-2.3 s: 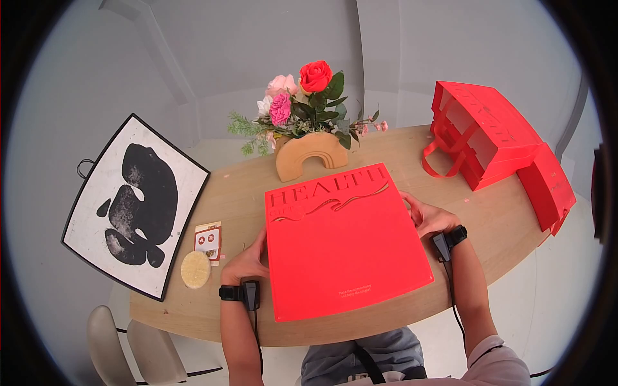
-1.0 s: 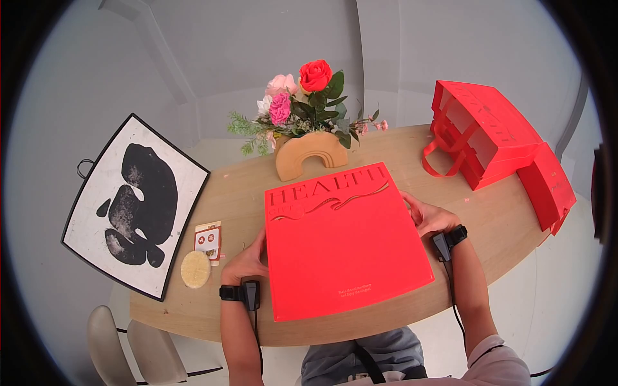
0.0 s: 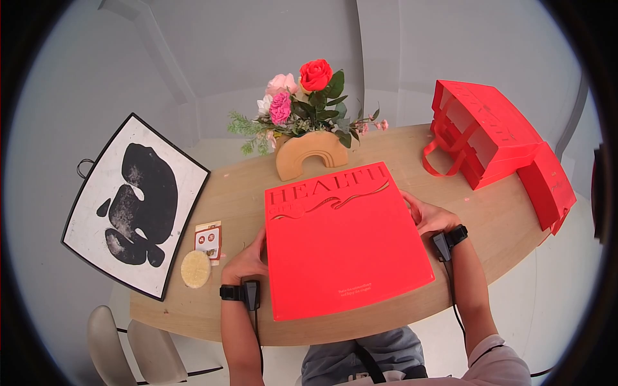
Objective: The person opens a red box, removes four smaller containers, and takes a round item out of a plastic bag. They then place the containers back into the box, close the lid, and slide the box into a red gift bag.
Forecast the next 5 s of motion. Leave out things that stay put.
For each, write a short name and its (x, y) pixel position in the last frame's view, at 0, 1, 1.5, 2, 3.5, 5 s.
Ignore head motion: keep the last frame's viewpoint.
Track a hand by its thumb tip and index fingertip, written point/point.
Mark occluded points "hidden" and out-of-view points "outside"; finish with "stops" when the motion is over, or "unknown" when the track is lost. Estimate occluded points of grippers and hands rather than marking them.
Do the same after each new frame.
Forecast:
left hand: (283, 275)/(274, 218) (284, 270)/(273, 218) (284, 270)/(273, 218) (281, 274)/(271, 217) (270, 254)/(280, 244) (264, 259)/(275, 253)
right hand: (408, 238)/(391, 190) (407, 238)/(391, 190) (407, 238)/(390, 189) (405, 238)/(390, 188) (409, 224)/(403, 231) (414, 227)/(405, 233)

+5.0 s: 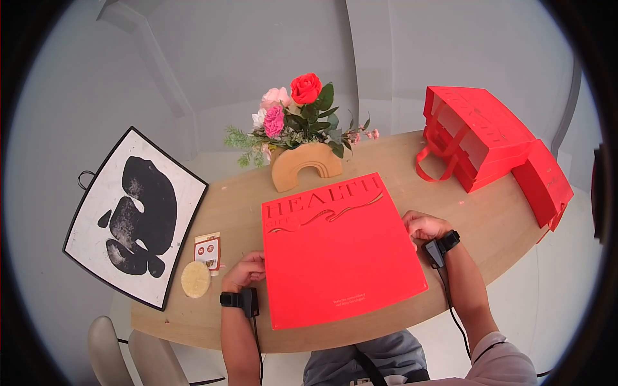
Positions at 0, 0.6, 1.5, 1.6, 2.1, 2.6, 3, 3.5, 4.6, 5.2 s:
left hand: (262, 268)/(273, 262) (263, 262)/(272, 256) (260, 261)/(272, 256) (260, 261)/(272, 257) (260, 260)/(270, 256) (262, 261)/(273, 258) (262, 261)/(274, 258) (260, 252)/(271, 256) stops
right hand: (408, 232)/(399, 239) (405, 228)/(400, 236) (407, 225)/(400, 235) (407, 225)/(400, 235) (407, 226)/(400, 234) (407, 224)/(401, 233) (408, 224)/(402, 233) (408, 221)/(405, 233) (408, 215)/(402, 234) (408, 215)/(402, 232)

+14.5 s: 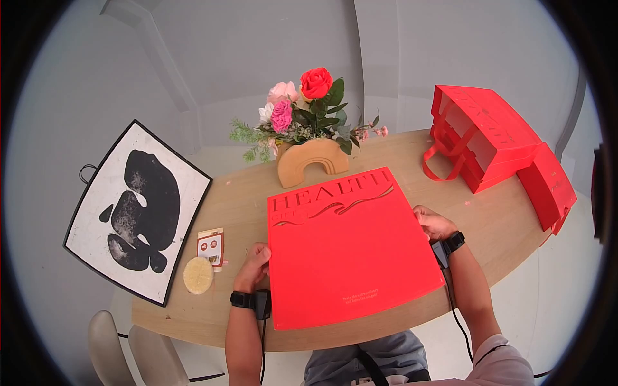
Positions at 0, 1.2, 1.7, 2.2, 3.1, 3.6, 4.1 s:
red box lid with HEALTH lettering: (351, 248) (350, 248) (350, 248) (350, 248) (350, 244) (329, 267) (173, 323)
left hand: (264, 248)/(278, 258) (263, 249)/(279, 256) (265, 250)/(279, 256) (265, 248)/(278, 257) (254, 240)/(271, 250) (225, 263)/(249, 238) unknown
right hand: (414, 214)/(411, 229) (415, 213)/(411, 229) (417, 212)/(412, 230) (416, 215)/(412, 230) (415, 203)/(417, 217) (419, 221)/(426, 238) (405, 210)/(400, 203)

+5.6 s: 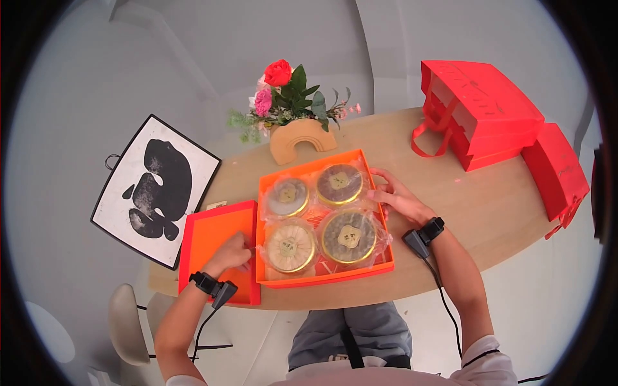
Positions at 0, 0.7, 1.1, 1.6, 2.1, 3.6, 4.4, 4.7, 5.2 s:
orange-lined red box base: (323, 221) (308, 223) stops
plastic-wrapped round container of pale slices: (291, 247) (278, 249) (277, 247) (277, 247) (278, 248) (273, 237) (378, 155) (385, 167) (381, 165)
left hand: (252, 248)/(247, 244) (293, 274)/(285, 225) (291, 274)/(285, 227) (290, 272)/(284, 226) (292, 272)/(284, 226) (288, 262)/(263, 211) (389, 175)/(371, 129) (389, 184)/(381, 133) (290, 184)/(283, 168)
right hand: (369, 194)/(370, 173) (369, 205)/(356, 184) (370, 206)/(358, 185) (369, 201)/(356, 183) (370, 200)/(357, 183) (371, 196)/(357, 184) (412, 161)/(375, 156) (394, 162)/(378, 157) (386, 173)/(395, 155)

